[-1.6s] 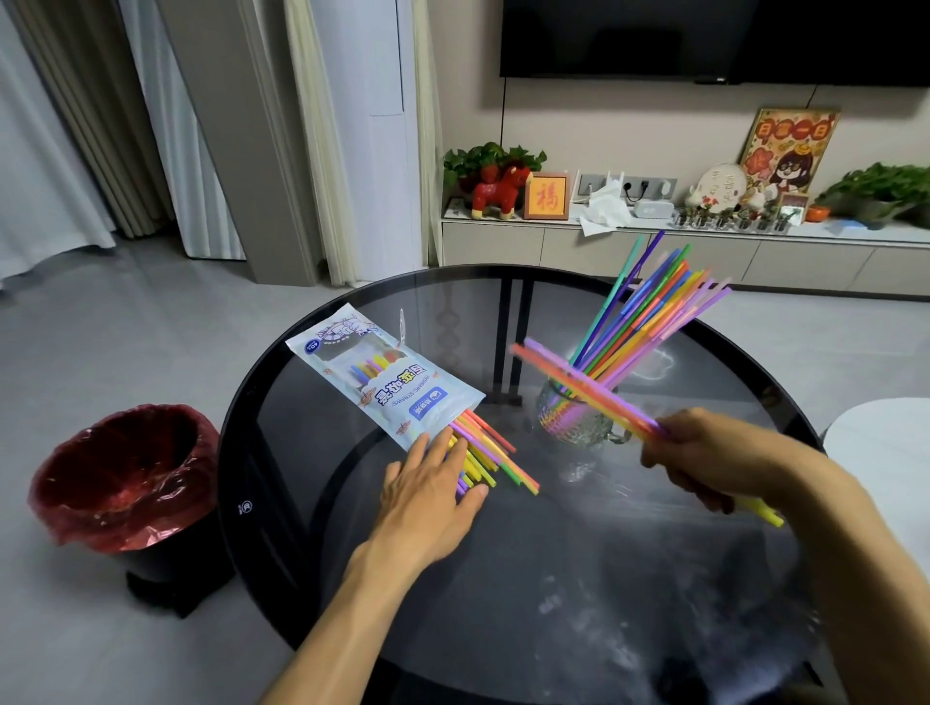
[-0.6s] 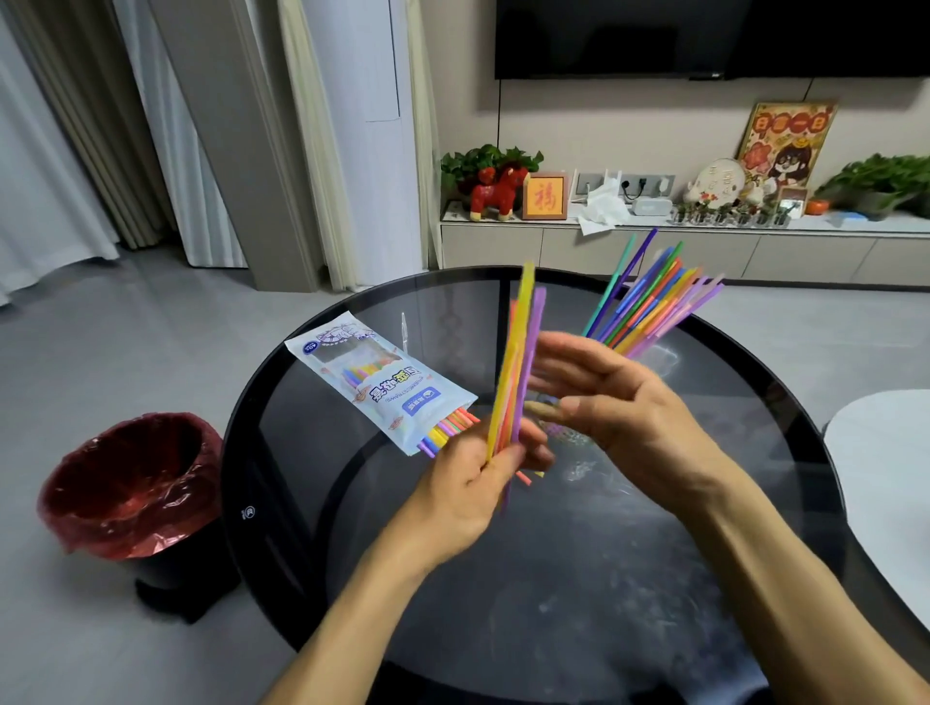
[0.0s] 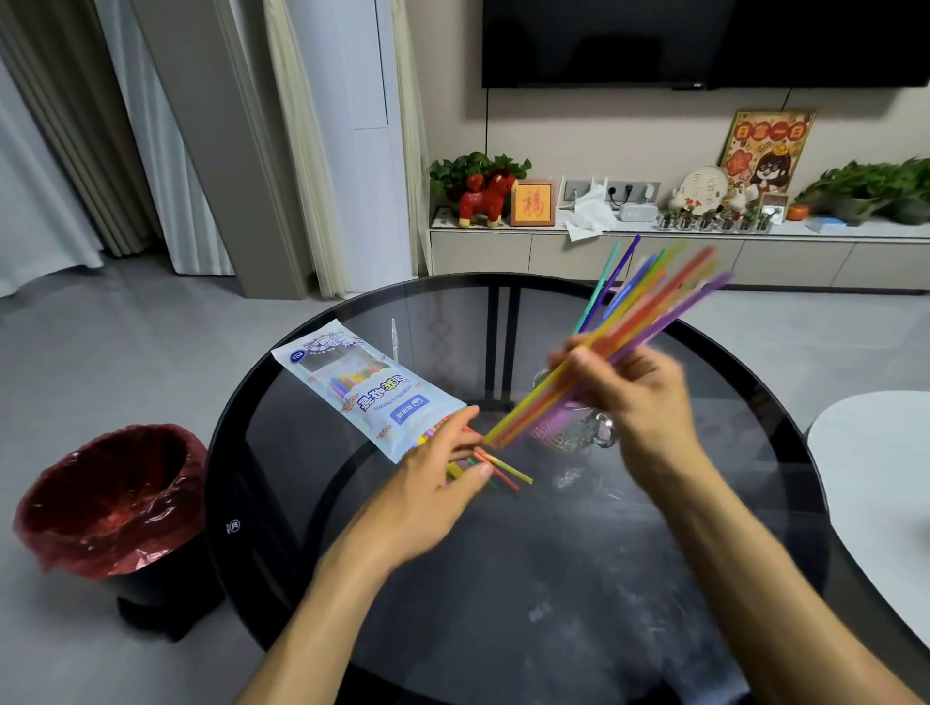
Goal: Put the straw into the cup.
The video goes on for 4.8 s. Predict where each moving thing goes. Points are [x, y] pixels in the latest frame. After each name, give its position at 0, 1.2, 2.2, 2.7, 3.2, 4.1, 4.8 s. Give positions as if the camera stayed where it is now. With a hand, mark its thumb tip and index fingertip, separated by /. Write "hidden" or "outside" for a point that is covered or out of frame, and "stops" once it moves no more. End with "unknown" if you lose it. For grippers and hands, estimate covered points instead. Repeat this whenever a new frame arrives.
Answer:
bunch of red, teal and yellow straws: hidden [479, 454] [595, 429] [500, 458] [450, 350] [478, 428] [532, 387]
left hand: [482, 465]/[479, 410] [474, 490]/[466, 451] [477, 493]/[454, 438] [485, 464]/[499, 381] [467, 397]/[490, 395] [475, 536]/[513, 536] [466, 485]/[499, 456]
right hand: [585, 350]/[579, 341] [511, 429]/[531, 450] [608, 442]/[624, 465] [501, 473]/[519, 504] [553, 364]/[547, 432] [462, 471]/[458, 477] [513, 410]/[504, 405]

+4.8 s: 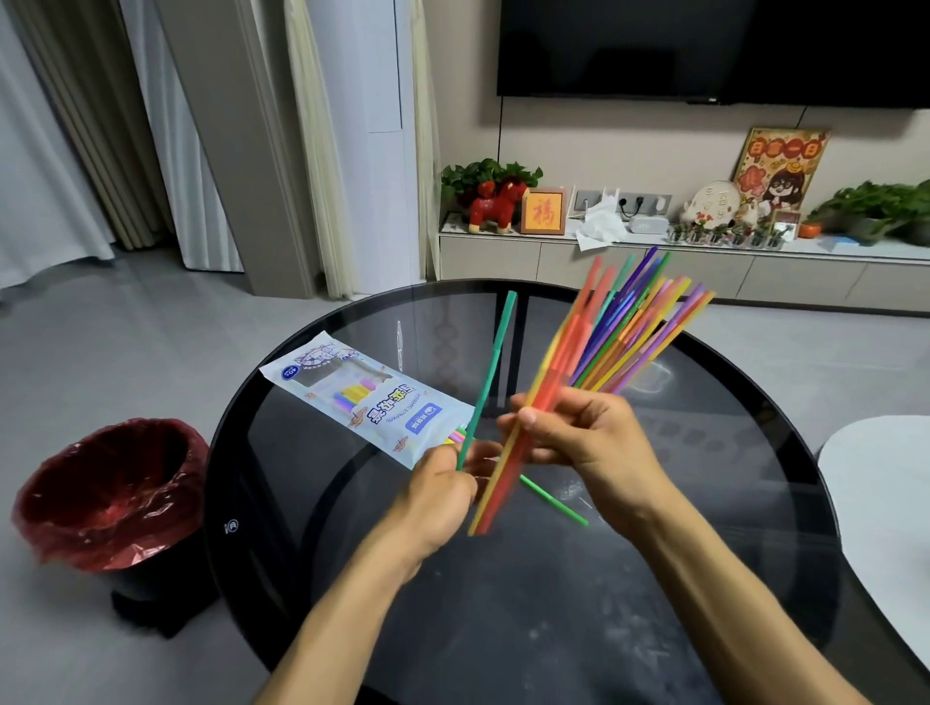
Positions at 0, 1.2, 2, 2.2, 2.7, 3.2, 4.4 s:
bunch of red, teal and yellow straws: [541, 398] [518, 418] [659, 344] [634, 359] [637, 369] stops
bunch of green, yellow and purple straws: hidden hidden hidden hidden hidden [490, 480] [597, 436]
left hand: [469, 495]/[504, 467] [508, 516]/[517, 520] [478, 491]/[470, 448] [481, 496]/[472, 455] [479, 481]/[468, 437] [486, 522]/[470, 478] [476, 501]/[450, 450]
right hand: [521, 421]/[511, 415] [495, 476]/[488, 462] [613, 365]/[618, 351] [600, 377]/[603, 361] [588, 450]/[619, 490] [494, 481]/[510, 468] [626, 459]/[634, 486]

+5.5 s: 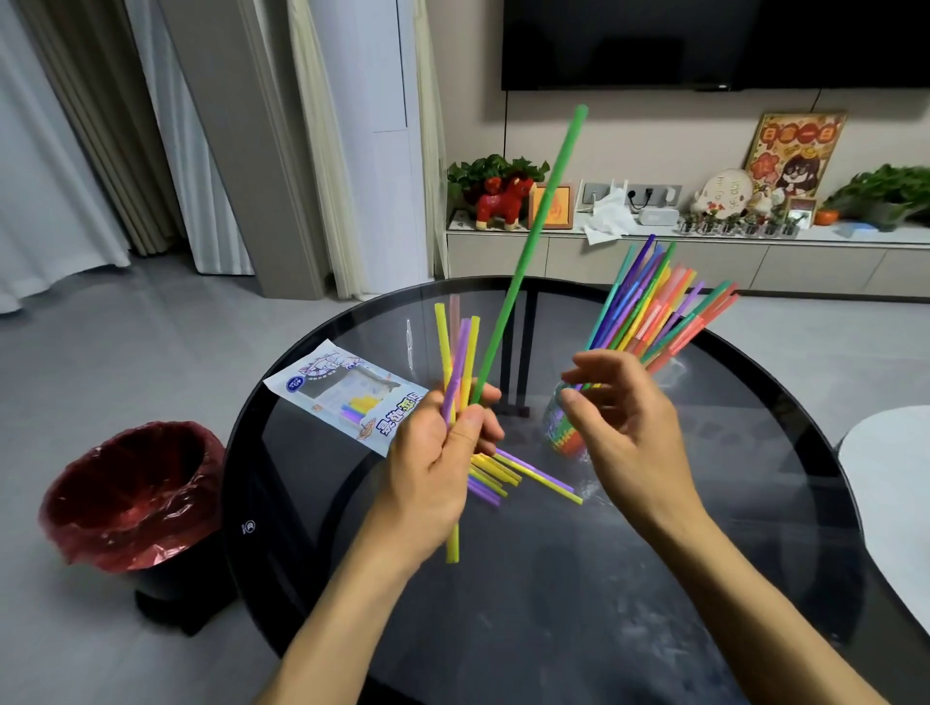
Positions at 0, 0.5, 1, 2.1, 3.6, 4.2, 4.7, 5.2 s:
bunch of green, yellow and purple straws: [459, 419] [483, 418] [515, 434] [694, 337] hidden hidden hidden hidden
bunch of yellow and purple straws: hidden hidden hidden hidden [501, 464] [490, 473] [492, 469] [606, 457]
left hand: [475, 405]/[497, 412] [498, 457]/[516, 449] [505, 519]/[534, 521] [475, 466]/[487, 451] [495, 497]/[480, 452] [491, 511]/[488, 472] [489, 508]/[485, 464] [482, 498]/[463, 446]
right hand: [563, 394]/[571, 368] [528, 454]/[506, 398] [501, 472]/[499, 479] [664, 336]/[658, 337] [608, 412]/[643, 458] [496, 480]/[516, 463] [518, 489]/[524, 462] [630, 468]/[640, 496]

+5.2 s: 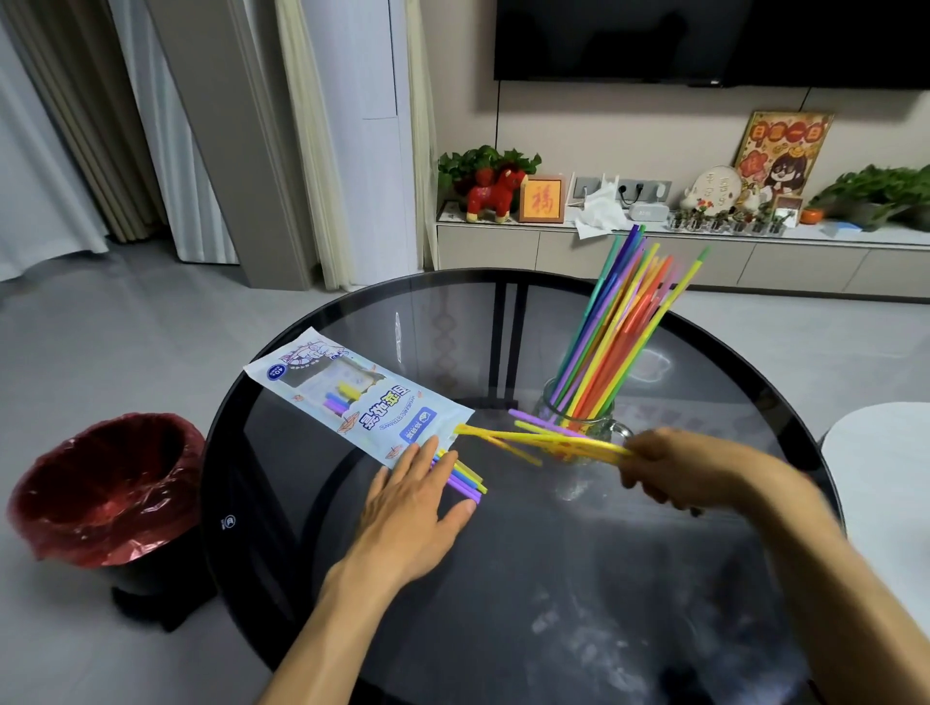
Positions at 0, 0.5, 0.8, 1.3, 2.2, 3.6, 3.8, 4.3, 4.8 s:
bunch of yellow and purple straws: [596, 451] [518, 421] [458, 444] [489, 390] [521, 415] hidden hidden hidden hidden
left hand: [470, 492]/[451, 439] [472, 463]/[478, 413] [461, 447]/[472, 449] [491, 438]/[512, 439] [480, 532]/[503, 531] [458, 491]/[434, 438] [458, 498]/[443, 450] [465, 503]/[456, 470] [457, 489]/[431, 444]
right hand: [620, 462]/[629, 490] [560, 436]/[565, 442] [568, 394]/[558, 358] [509, 426]/[504, 363] [482, 473]/[471, 455] [524, 458]/[559, 479] [466, 483]/[496, 458] [492, 523]/[504, 496] [512, 470]/[506, 451]

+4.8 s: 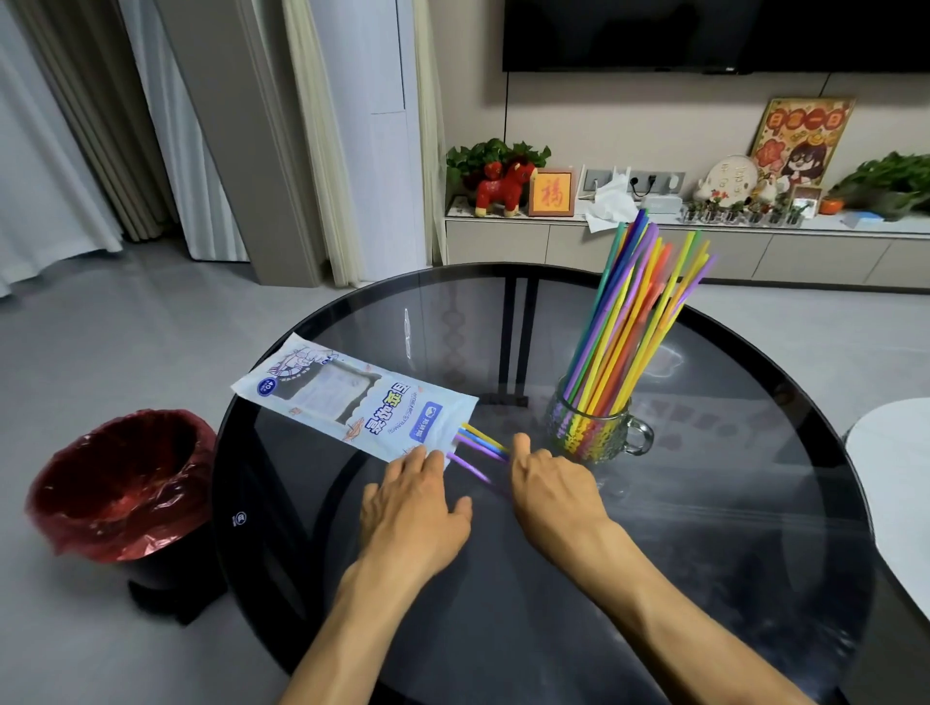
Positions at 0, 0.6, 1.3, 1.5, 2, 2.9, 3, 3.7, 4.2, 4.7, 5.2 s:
bunch of blue, yellow and purple straws: [481, 449] [478, 453] [491, 446] [496, 442] [622, 387] [473, 371] [512, 378] [550, 398] [607, 381] [575, 375] [556, 386]
left hand: [468, 486]/[441, 441] [464, 488]/[447, 441] [467, 486]/[449, 439] [466, 486]/[443, 439] [456, 482]/[425, 437] [493, 409]/[511, 429] [525, 432]/[547, 437] [538, 498]/[531, 487] [512, 453]/[523, 469] [524, 444]/[521, 467] [533, 491]/[527, 493]
right hand: [524, 468]/[517, 449] [493, 469]/[506, 452] [527, 470]/[529, 455] [540, 468]/[538, 455] [653, 416]/[660, 432] [566, 365]/[585, 304] [503, 422]/[490, 388] [544, 404]/[535, 405] [588, 375]/[573, 367] [547, 390]/[530, 380] [536, 419]/[524, 406]

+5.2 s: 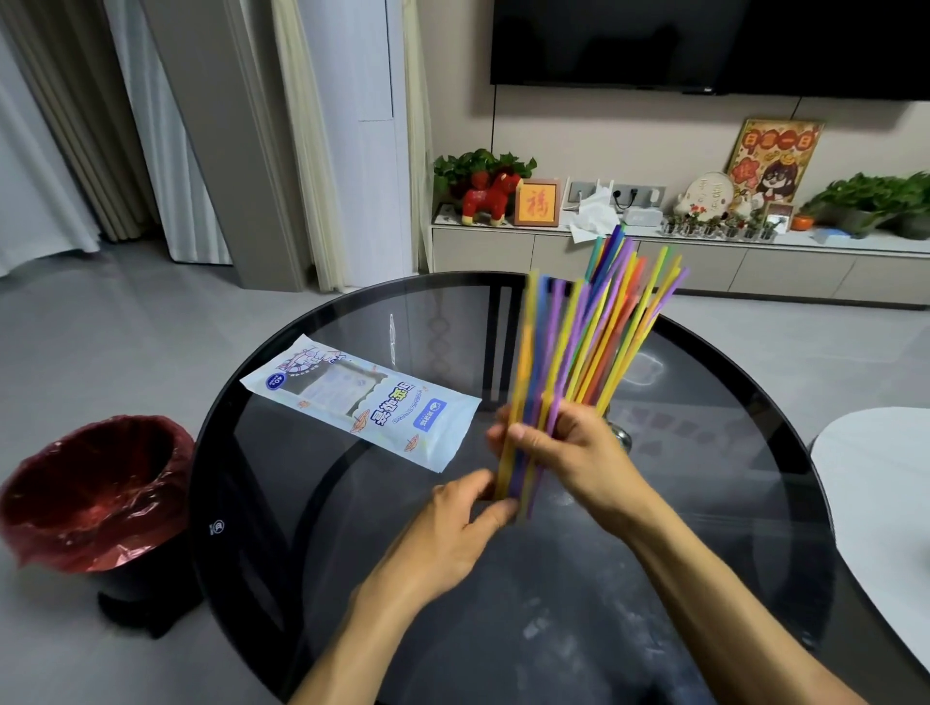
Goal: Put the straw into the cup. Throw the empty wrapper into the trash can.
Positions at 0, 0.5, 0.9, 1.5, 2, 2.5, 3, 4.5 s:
light blue plastic straw wrapper: [363, 401] [363, 401] [363, 401] [363, 401] [363, 401] [363, 401] [363, 401] [345, 439]
bunch of blue, yellow and purple straws: [535, 395] [687, 281] [616, 318] hidden hidden hidden hidden hidden
large bundle of multicolored straws: [610, 329] [610, 329] [610, 329] [610, 329] [652, 328] [650, 330] [638, 334] [596, 346]
left hand: [512, 497]/[507, 500] [511, 480]/[516, 468] [516, 487]/[521, 475] [543, 460]/[540, 420] [582, 385]/[569, 344] [567, 394]/[567, 369] [593, 424]/[567, 369] [381, 525]/[392, 487]
right hand: [516, 427]/[504, 414] [651, 293]/[635, 287] [594, 335]/[581, 334] [640, 311]/[653, 323] [574, 368]/[584, 349] [562, 368]/[580, 346] [561, 365]/[578, 351] [436, 485]/[427, 477]

